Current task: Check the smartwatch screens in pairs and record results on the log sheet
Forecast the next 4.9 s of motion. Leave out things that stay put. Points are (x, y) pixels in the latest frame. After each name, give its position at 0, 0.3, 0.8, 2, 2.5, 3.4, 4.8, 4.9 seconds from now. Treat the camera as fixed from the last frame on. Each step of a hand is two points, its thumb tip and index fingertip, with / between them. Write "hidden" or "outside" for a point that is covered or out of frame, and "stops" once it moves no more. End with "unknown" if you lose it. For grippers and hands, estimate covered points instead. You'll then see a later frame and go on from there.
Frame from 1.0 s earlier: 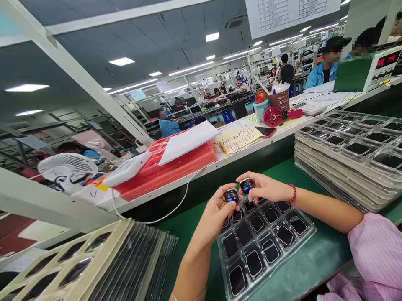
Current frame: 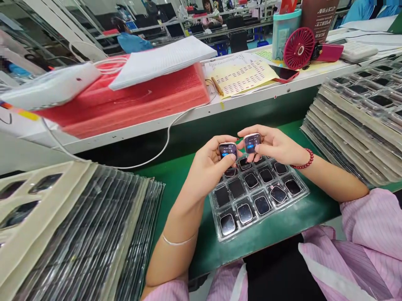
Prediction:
left hand: (241, 157)/(237, 141) (240, 160)/(234, 137) (240, 160)/(232, 134) (240, 150)/(240, 139) (240, 152)/(240, 140) (236, 150)/(239, 145) (241, 155)/(235, 131) (241, 155)/(235, 131)
right hand: (253, 152)/(238, 135) (253, 152)/(239, 135) (254, 152)/(239, 135) (253, 140)/(244, 133) (253, 146)/(241, 136) (251, 146)/(242, 143) (256, 154)/(239, 137) (255, 153)/(239, 137)

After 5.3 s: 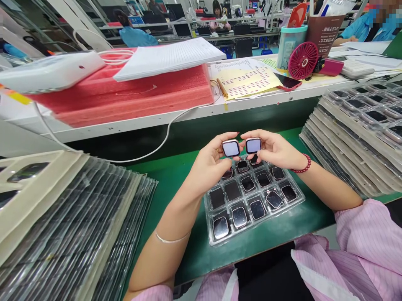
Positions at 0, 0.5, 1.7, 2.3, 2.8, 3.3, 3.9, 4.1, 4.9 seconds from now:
left hand: (235, 163)/(238, 134) (242, 157)/(238, 136) (235, 142)/(238, 147) (240, 153)/(237, 138) (241, 151)/(237, 143) (240, 156)/(236, 141) (238, 159)/(236, 139) (239, 156)/(236, 140) (241, 156)/(235, 140)
right hand: (257, 157)/(241, 140) (254, 155)/(242, 141) (252, 147)/(249, 148) (254, 153)/(248, 141) (253, 153)/(247, 146) (257, 157)/(244, 141) (257, 156)/(243, 142) (257, 156)/(242, 140) (256, 158)/(242, 139)

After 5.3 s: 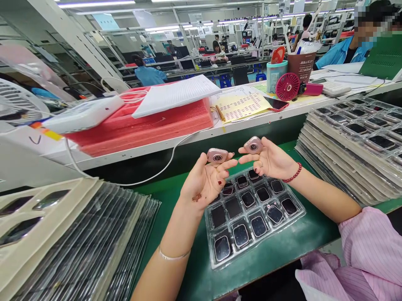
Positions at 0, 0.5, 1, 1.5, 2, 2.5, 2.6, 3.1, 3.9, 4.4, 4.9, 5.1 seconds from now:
pink-cased smartwatch: (217, 156) (228, 163) (231, 167) (232, 169) (232, 169) (231, 169) (230, 169) (229, 171) (232, 169) (220, 186) outside (189, 182)
pink-cased smartwatch: (253, 145) (250, 154) (252, 159) (252, 161) (252, 160) (251, 161) (251, 162) (251, 163) (253, 163) (252, 160) (241, 176) (241, 246)
left hand: (211, 152)/(230, 155) (237, 174)/(231, 154) (237, 173)/(235, 156) (237, 172)/(237, 159) (237, 173)/(237, 159) (239, 172)/(237, 161) (239, 171)/(237, 161) (238, 169)/(237, 163) (237, 173)/(238, 158) (211, 206)/(234, 175) unknown
right hand: (254, 142)/(240, 151) (249, 167)/(242, 148) (249, 169)/(243, 157) (251, 168)/(243, 159) (250, 170)/(243, 158) (253, 168)/(242, 159) (251, 169)/(242, 160) (250, 168)/(242, 162) (251, 171)/(244, 164) (250, 163)/(242, 154) (245, 176)/(234, 168) (268, 260)/(222, 220)

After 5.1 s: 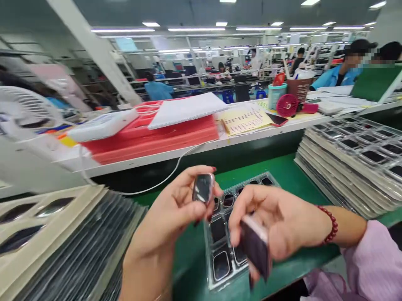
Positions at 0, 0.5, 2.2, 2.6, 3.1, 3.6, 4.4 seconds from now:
pink-cased smartwatch: (203, 189) (227, 176) (216, 194) (234, 180) (233, 180) (232, 173) (235, 178)
pink-cased smartwatch: (255, 247) (270, 253) (260, 168) (252, 173) (251, 175) (251, 169) (250, 175)
left hand: (211, 212)/(217, 176) (235, 181)/(232, 165) (228, 201)/(227, 174) (243, 183)/(241, 174) (241, 185)/(240, 173) (232, 174)/(233, 159) (235, 179)/(238, 165)
right hand: (282, 255)/(234, 225) (283, 244)/(239, 221) (264, 183)/(252, 160) (251, 180)/(242, 168) (255, 183)/(241, 171) (254, 174)/(243, 157) (251, 181)/(242, 168)

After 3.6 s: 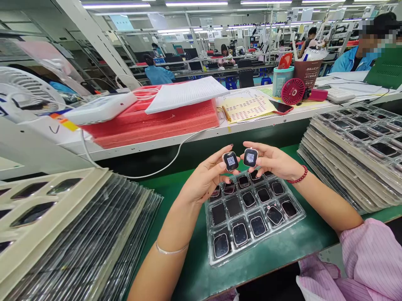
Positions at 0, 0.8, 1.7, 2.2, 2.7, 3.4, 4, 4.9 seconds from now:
pink-cased smartwatch: (231, 161) (233, 165) (232, 167) (222, 196) (218, 210) stops
pink-cased smartwatch: (250, 157) (248, 164) (249, 164) (242, 192) hidden hidden hidden hidden
pink-cased smartwatch: (249, 199) (249, 199) (249, 199) (249, 199) (250, 200) (254, 187) (255, 188) (254, 195)
pink-cased smartwatch: (264, 195) (264, 195) (264, 195) (264, 194) (265, 193) (272, 183) (269, 186) (272, 188)
left hand: (230, 161)/(232, 147) (233, 166)/(236, 153) (238, 170)/(237, 160) (228, 194)/(228, 194) (251, 201)/(247, 197) (253, 187)/(254, 180) (254, 190)/(254, 181) (257, 195)/(255, 187)
right hand: (253, 163)/(242, 145) (250, 169)/(241, 156) (251, 170)/(239, 159) (239, 195)/(238, 194) (263, 191)/(264, 189) (273, 184)/(261, 173) (268, 189)/(259, 180) (267, 191)/(261, 185)

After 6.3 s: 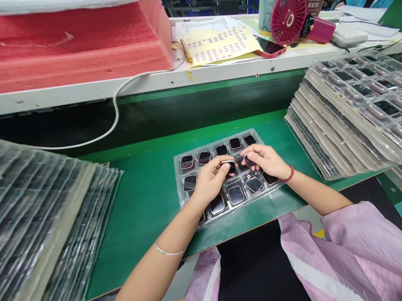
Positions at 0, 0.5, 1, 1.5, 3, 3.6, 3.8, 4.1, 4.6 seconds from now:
left hand: (235, 165)/(234, 159) (229, 167)/(233, 155) (236, 168)/(233, 155) (230, 162)/(233, 157) (232, 165)/(235, 160) (235, 168)/(232, 155) stops
right hand: (244, 159)/(240, 157) (247, 163)/(242, 158) (247, 166)/(236, 158) (245, 157)/(239, 157) (245, 160)/(238, 160) (248, 166)/(234, 156) stops

